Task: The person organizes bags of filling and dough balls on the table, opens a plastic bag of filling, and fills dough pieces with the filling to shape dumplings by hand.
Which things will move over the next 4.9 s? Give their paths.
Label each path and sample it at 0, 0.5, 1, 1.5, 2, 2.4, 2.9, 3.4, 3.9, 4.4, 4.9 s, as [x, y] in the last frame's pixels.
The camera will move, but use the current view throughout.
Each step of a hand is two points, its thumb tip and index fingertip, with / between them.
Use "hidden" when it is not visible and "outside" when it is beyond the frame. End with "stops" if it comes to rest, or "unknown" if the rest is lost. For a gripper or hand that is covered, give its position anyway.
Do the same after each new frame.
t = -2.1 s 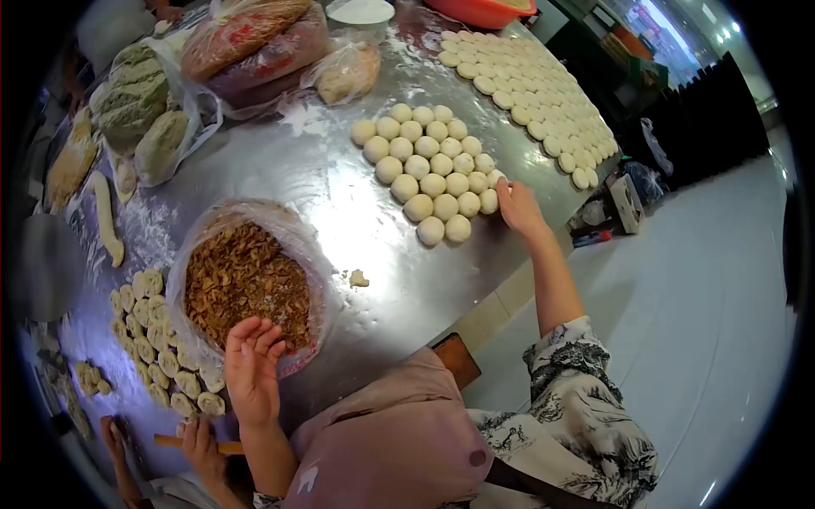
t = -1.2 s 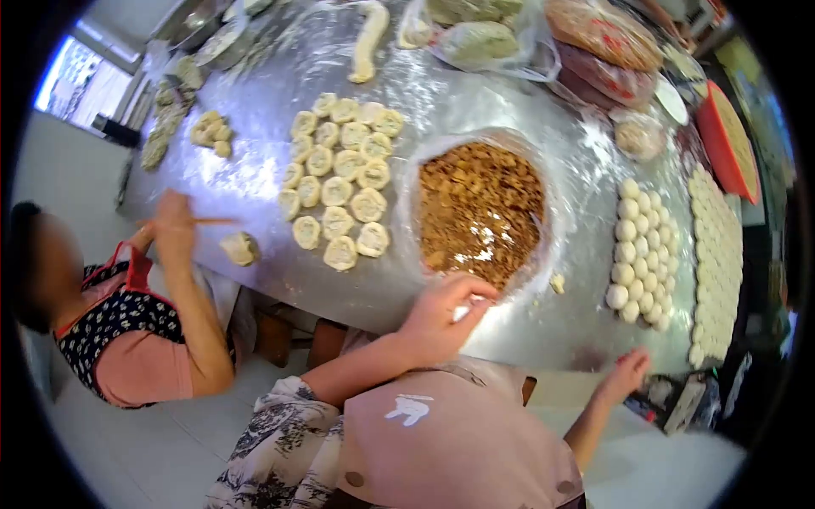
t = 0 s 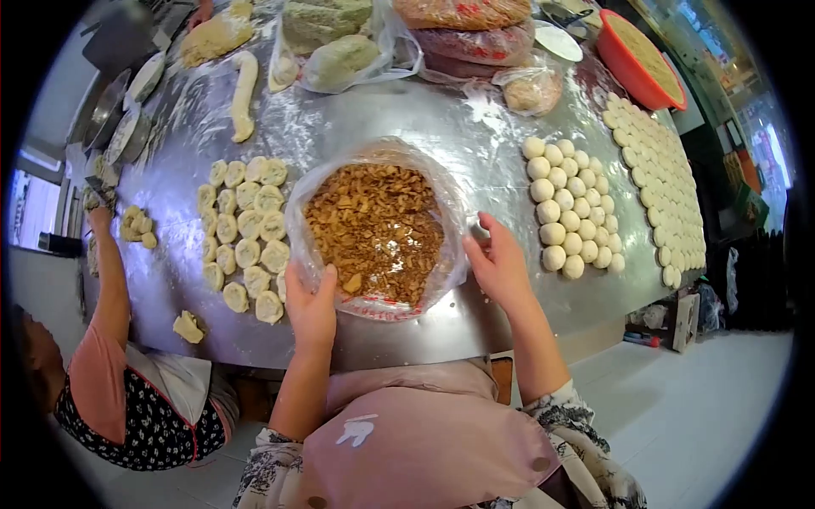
bag of chunky brown filling: [376, 232] [375, 213] [399, 217] [435, 209] [424, 208] [420, 203] [414, 199] [372, 213] [408, 208] [389, 204] [386, 204]
left hand: [328, 267]/[308, 249] [279, 240]/[284, 231] [202, 215]/[238, 194] [405, 266]/[395, 258] [337, 230]/[334, 228] [325, 215]/[356, 197] [324, 186]/[354, 187] [270, 193]/[282, 199] [364, 206]/[372, 224] [317, 192]/[322, 206] [336, 227]/[346, 215]
right hand: [467, 240]/[480, 225] [473, 186]/[469, 195] [453, 120]/[445, 101] [347, 263]/[328, 222] [368, 217]/[373, 261] [371, 258]/[366, 241] [368, 241]/[369, 230] [455, 247]/[459, 247] [373, 196]/[367, 189] [368, 236]/[365, 224] [374, 254]/[369, 242]

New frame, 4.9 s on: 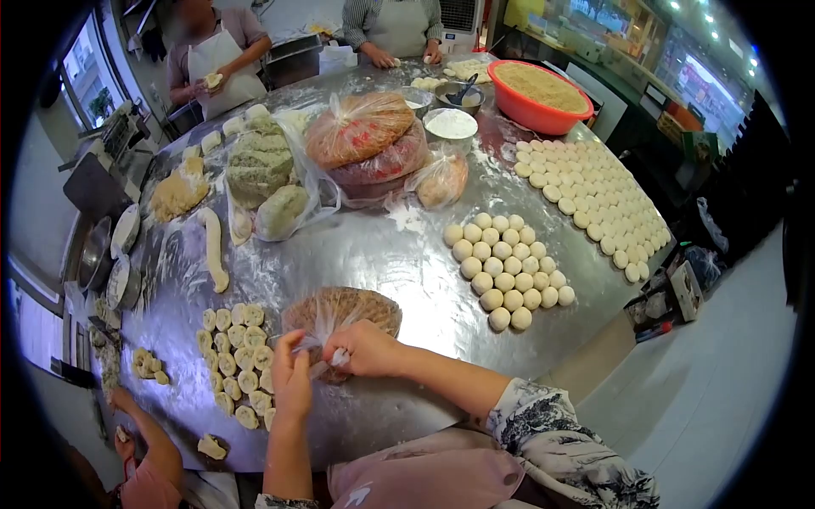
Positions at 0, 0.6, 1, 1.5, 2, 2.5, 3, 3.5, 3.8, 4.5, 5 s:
bag of chunky brown filling: [341, 323] [343, 324] [342, 330] [341, 326] [345, 328] [380, 303] [394, 305] [398, 298] [467, 268] [460, 270] [446, 254]
bag of orange shredded filling: [359, 129] [359, 129] [359, 129] [359, 129] [359, 129] [359, 129] [368, 126] [352, 128] [334, 272] [369, 318] [369, 318]
bag of pinkish-red filling: [382, 160] [382, 160] [382, 160] [382, 160] [382, 160] [382, 160] [382, 160] [382, 160] [382, 160] [376, 144] [375, 150]
left hand: [303, 349]/[309, 339] [329, 340]/[332, 336] [320, 338]/[318, 334] [325, 358]/[305, 336] [310, 371]/[300, 354] [314, 272]/[308, 260] [352, 122]/[332, 112] [340, 120]/[332, 120] [335, 229]/[325, 231] [393, 161]/[376, 120] [382, 134]/[374, 129]
right hand: [336, 363]/[331, 355] [340, 342]/[337, 334] [353, 341]/[360, 353] [338, 352]/[331, 335] [350, 306]/[342, 296] [396, 298]/[392, 281] [400, 327]/[396, 309] [432, 300]/[430, 285] [502, 263]/[501, 257] [493, 272]/[497, 267] [482, 265]/[487, 258]

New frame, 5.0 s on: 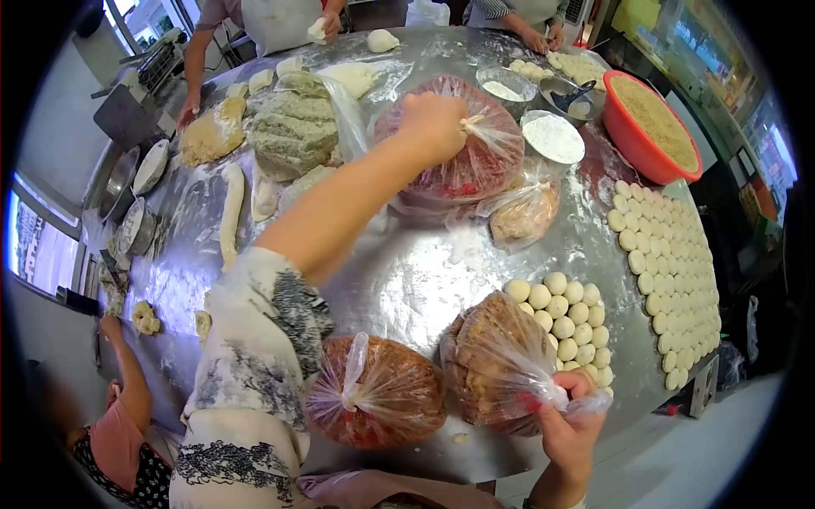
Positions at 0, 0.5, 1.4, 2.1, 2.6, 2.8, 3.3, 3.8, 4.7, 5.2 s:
bag of chunky brown filling: [502, 364] [559, 391] [562, 347] [616, 354] [437, 132] [403, 162] [397, 153] stops
bag of pinkish-red filling: [451, 145] [370, 301] [377, 312] stops
large bag of dark red filling: [446, 204] [446, 204] [447, 158] [379, 227] [342, 310] [343, 308] stops
left hand: [466, 135]/[457, 124] [384, 257]/[373, 246] [447, 137]/[433, 127] [341, 119]/[303, 124] [287, 281]/[266, 288] [300, 294]/[272, 302] [299, 297]/[276, 303] [299, 300]/[275, 305] [300, 305]/[277, 311] [291, 288]/[270, 298]
right hand: [538, 398]/[548, 388] [591, 410]/[603, 403] [591, 383]/[608, 377] [644, 336]/[645, 321] [460, 100]/[468, 105] [401, 153]/[405, 159] [473, 170]/[470, 162] [481, 159]/[480, 157] [413, 159]/[420, 155] [409, 159]/[411, 154]

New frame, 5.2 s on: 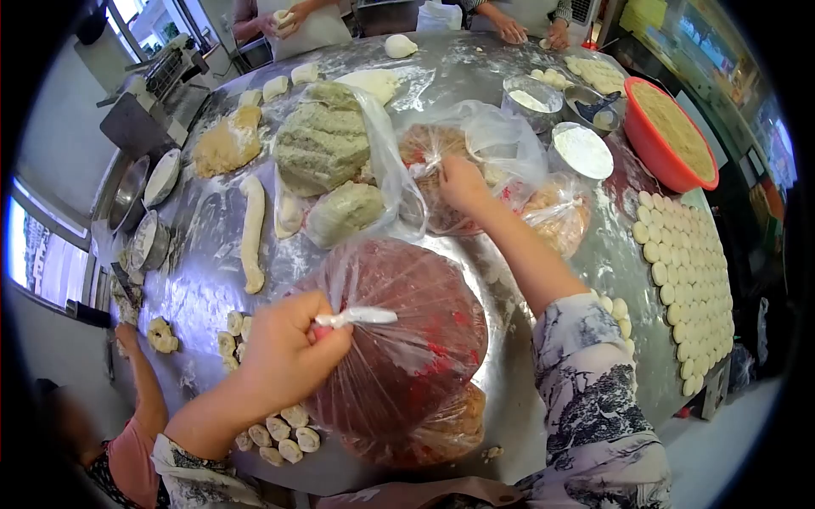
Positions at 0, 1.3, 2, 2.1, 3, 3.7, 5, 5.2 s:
bag of orange shredded filling: [427, 433] [427, 433] [427, 433] [427, 433] [427, 433] [384, 421] [407, 444] [400, 445]
bag of pinkish-red filling: [411, 331] [411, 331] [411, 331] [411, 331] [427, 290] [433, 138] [448, 142] [448, 142]
large bag of dark red filling: [392, 337] [454, 161] [449, 167] [449, 205] stops
left hand: [343, 328]/[320, 339] [465, 143]/[452, 140] [447, 171]/[434, 152] [428, 192]/[412, 166] [344, 435]/[332, 421] [364, 440]/[355, 426] [389, 437]/[383, 427] [384, 430]/[375, 423]
right hand: [443, 175]/[444, 169] [491, 186]/[488, 199] [468, 250]/[485, 231] [443, 311]/[455, 285] [425, 236]/[443, 239] [443, 105]/[444, 109] [396, 438]/[399, 448] [421, 440]/[422, 423]

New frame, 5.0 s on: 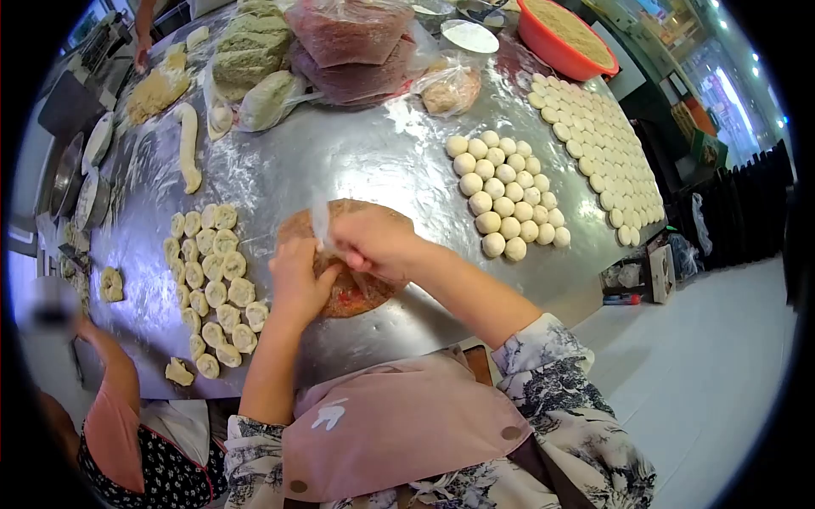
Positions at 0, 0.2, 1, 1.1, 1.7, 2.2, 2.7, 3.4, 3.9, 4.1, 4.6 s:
bag of orange shredded filling: [346, 258] [344, 260] [338, 256] [341, 255] [336, 253] [324, 212] [324, 210] [328, 232] [338, 234] stops
small bag of pale orange filling: [450, 88] [450, 88] [450, 88] [450, 88] [450, 88] [450, 88] [450, 88] [450, 88] [444, 86] [437, 78] [433, 74]
left hand: [329, 266]/[321, 252] [323, 255]/[313, 249] [250, 240]/[283, 241] [242, 246]/[266, 238] [239, 245]/[238, 241] [232, 287]/[240, 278] [315, 254]/[297, 222] [350, 298]/[335, 308] [324, 249]/[314, 224] [328, 248]/[321, 223] [309, 265]/[306, 248]
right hand: [331, 232]/[336, 243] [352, 217]/[352, 210] [309, 259]/[330, 222] [308, 254]/[331, 223] [412, 184]/[398, 177] [375, 99]/[371, 103] [320, 208]/[340, 206] [341, 176]/[349, 138] [440, 90]/[468, 76] [429, 86]/[457, 63] [365, 130]/[379, 106]

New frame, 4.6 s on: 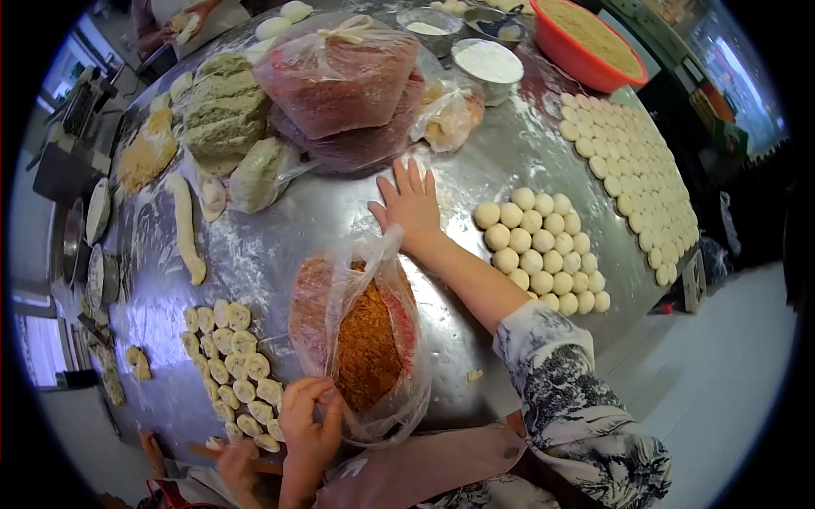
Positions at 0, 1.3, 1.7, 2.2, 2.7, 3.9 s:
left hand: [335, 399]/[329, 385] [417, 432]/[416, 425] [369, 421]/[368, 417] [319, 410]/[317, 408] [359, 444]/[357, 441] [326, 428]/[324, 426]
right hand: [377, 203]/[390, 169] [529, 264]/[554, 229] [421, 218]/[435, 176] [394, 172]/[409, 154] [506, 236]/[516, 198] [391, 197]/[408, 168]

